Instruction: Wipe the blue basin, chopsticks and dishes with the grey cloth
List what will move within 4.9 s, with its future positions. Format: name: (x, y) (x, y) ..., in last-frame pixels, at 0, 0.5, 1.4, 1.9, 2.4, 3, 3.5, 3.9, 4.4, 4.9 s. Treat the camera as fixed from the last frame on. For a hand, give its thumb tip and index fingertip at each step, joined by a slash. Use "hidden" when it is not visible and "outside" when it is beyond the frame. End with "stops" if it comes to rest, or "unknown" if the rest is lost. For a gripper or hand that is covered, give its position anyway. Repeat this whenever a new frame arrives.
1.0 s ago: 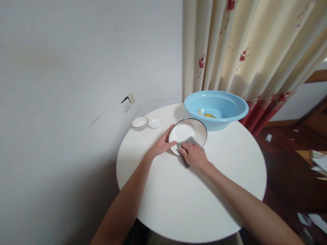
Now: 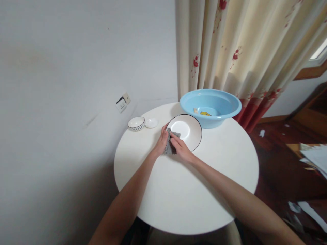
grey cloth: (172, 141) (180, 146) (177, 133) (178, 134) (178, 134) (182, 138) (177, 146) (173, 149) (190, 139) (183, 130)
left hand: (165, 131)/(168, 123) (163, 129)/(166, 123) (170, 132)/(172, 124) (170, 133)/(172, 124) (170, 133)/(172, 125) (170, 133)/(172, 124) (169, 131)/(172, 124) (168, 131)/(171, 124) (170, 132)/(172, 124) (173, 134)/(175, 124)
right hand: (171, 139)/(167, 132) (171, 148)/(173, 151) (172, 141)/(171, 129) (170, 143)/(172, 130) (173, 141)/(173, 129) (177, 140)/(186, 134) (171, 146)/(175, 151) (171, 145)/(173, 150) (178, 140)/(187, 132) (175, 137)/(180, 125)

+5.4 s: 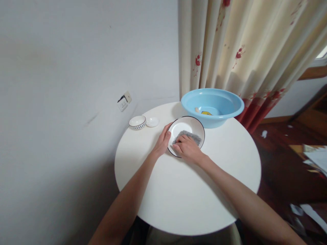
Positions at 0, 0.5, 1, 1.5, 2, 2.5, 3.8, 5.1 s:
large white ribbed bowl with dark rim: (186, 136) (185, 135) (188, 136) (186, 134) (181, 132) (177, 131) (172, 133) (169, 131)
grey cloth: (187, 139) (182, 137) (188, 133) (184, 146) (177, 147) (181, 143) (193, 129) (200, 126)
right hand: (173, 146)/(175, 148) (169, 152)/(170, 138) (179, 137)/(187, 129) (172, 148)/(176, 151) (168, 154)/(174, 150) (171, 158)/(178, 149) (198, 128)/(195, 131) (209, 123)/(205, 123)

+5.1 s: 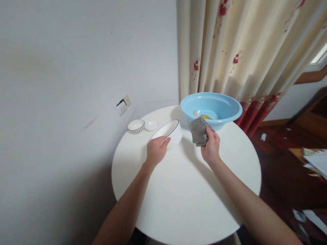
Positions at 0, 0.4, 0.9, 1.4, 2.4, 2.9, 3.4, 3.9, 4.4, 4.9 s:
large white ribbed bowl with dark rim: (168, 135) (174, 140) (177, 144) (179, 144) (178, 147) stops
grey cloth: (199, 131) (184, 135) (184, 141) (186, 134) (182, 142) (189, 138) (182, 143) (182, 144) (192, 140) (185, 144)
left hand: (168, 138)/(168, 143) (167, 138)/(166, 147) (174, 142)/(174, 150) (173, 141)/(173, 149) (173, 142)/(172, 151) (170, 140)/(165, 150) (170, 141)/(167, 150) (171, 141)/(166, 151) stops
right hand: (208, 128)/(204, 127) (188, 140)/(184, 132) (186, 141)/(189, 125) (184, 139)/(194, 124) (183, 144)/(179, 130) (193, 135)/(189, 122) (178, 145)/(172, 133) (183, 141)/(178, 127) (195, 133)/(191, 122) (188, 137)/(184, 123)

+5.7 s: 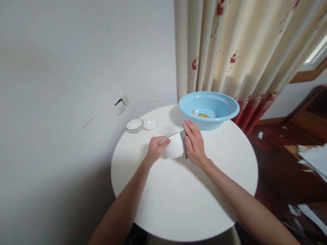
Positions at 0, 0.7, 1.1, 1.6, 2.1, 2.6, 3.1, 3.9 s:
grey cloth: (184, 143) (193, 139) (186, 140) (196, 138) (188, 139) (198, 139) (194, 140) (195, 139)
left hand: (170, 140)/(164, 149) (170, 138)/(172, 141) (174, 142)/(172, 149) (168, 138)/(167, 145) (172, 140)/(167, 148) (170, 138)/(164, 147) (173, 140)/(174, 142) (168, 138)/(164, 146)
right hand: (187, 136)/(184, 123) (197, 129)/(192, 121) (178, 143)/(174, 129) (198, 127)/(191, 121) (181, 140)/(177, 127) (199, 126)/(192, 121) (196, 129)/(190, 122) (196, 128)/(191, 123)

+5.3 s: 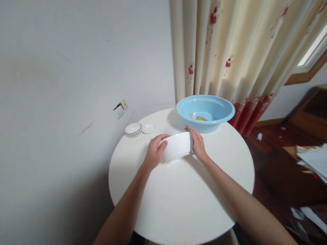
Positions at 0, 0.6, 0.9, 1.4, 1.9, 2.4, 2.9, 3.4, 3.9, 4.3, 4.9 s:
grey cloth: (192, 142) (179, 145) (193, 142) (190, 143) (182, 143) (194, 142) (188, 144) (190, 140) (190, 144) (184, 143) (192, 143)
left hand: (168, 141)/(169, 140) (165, 141)/(164, 147) (163, 141)/(161, 147) (167, 141)/(170, 141) (167, 142)/(166, 149) (164, 141)/(161, 149) (171, 143)/(173, 144) (166, 143)/(165, 147) (167, 141)/(167, 145) (166, 143)/(161, 151) (163, 140)/(166, 142)
right hand: (194, 131)/(187, 127) (179, 140)/(174, 128) (194, 131)/(189, 126) (192, 132)/(187, 126) (177, 142)/(172, 130) (195, 130)/(190, 125) (190, 135)/(186, 126) (192, 131)/(188, 124) (193, 132)/(187, 126) (175, 145)/(170, 132) (193, 132)/(189, 126)

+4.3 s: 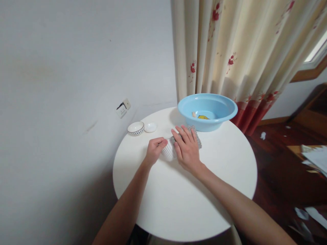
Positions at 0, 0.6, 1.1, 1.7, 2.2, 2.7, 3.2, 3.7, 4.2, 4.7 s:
large white ribbed bowl with dark rim: (175, 147) (178, 143) (174, 146) (175, 142) (175, 143) (174, 145) (179, 143) (175, 145) (180, 142) (176, 145)
grey cloth: (185, 141) (194, 141) (186, 140) (193, 141) (190, 142) (187, 141) (195, 142) (184, 142) (196, 140) (189, 139)
left hand: (168, 141)/(163, 149) (165, 138)/(168, 140) (166, 139)/(165, 145) (162, 137)/(159, 145) (166, 138)/(169, 137) (166, 139)/(164, 147) (169, 140)/(168, 144) (165, 141)/(165, 144) (168, 139)/(167, 144) (166, 140)/(163, 147)
right hand: (177, 143)/(172, 130) (195, 130)/(191, 125) (179, 141)/(174, 129) (194, 129)/(189, 124) (192, 132)/(188, 124) (189, 133)/(185, 123) (196, 129)/(191, 124) (186, 136)/(180, 126) (198, 128)/(193, 124) (180, 138)/(175, 127)

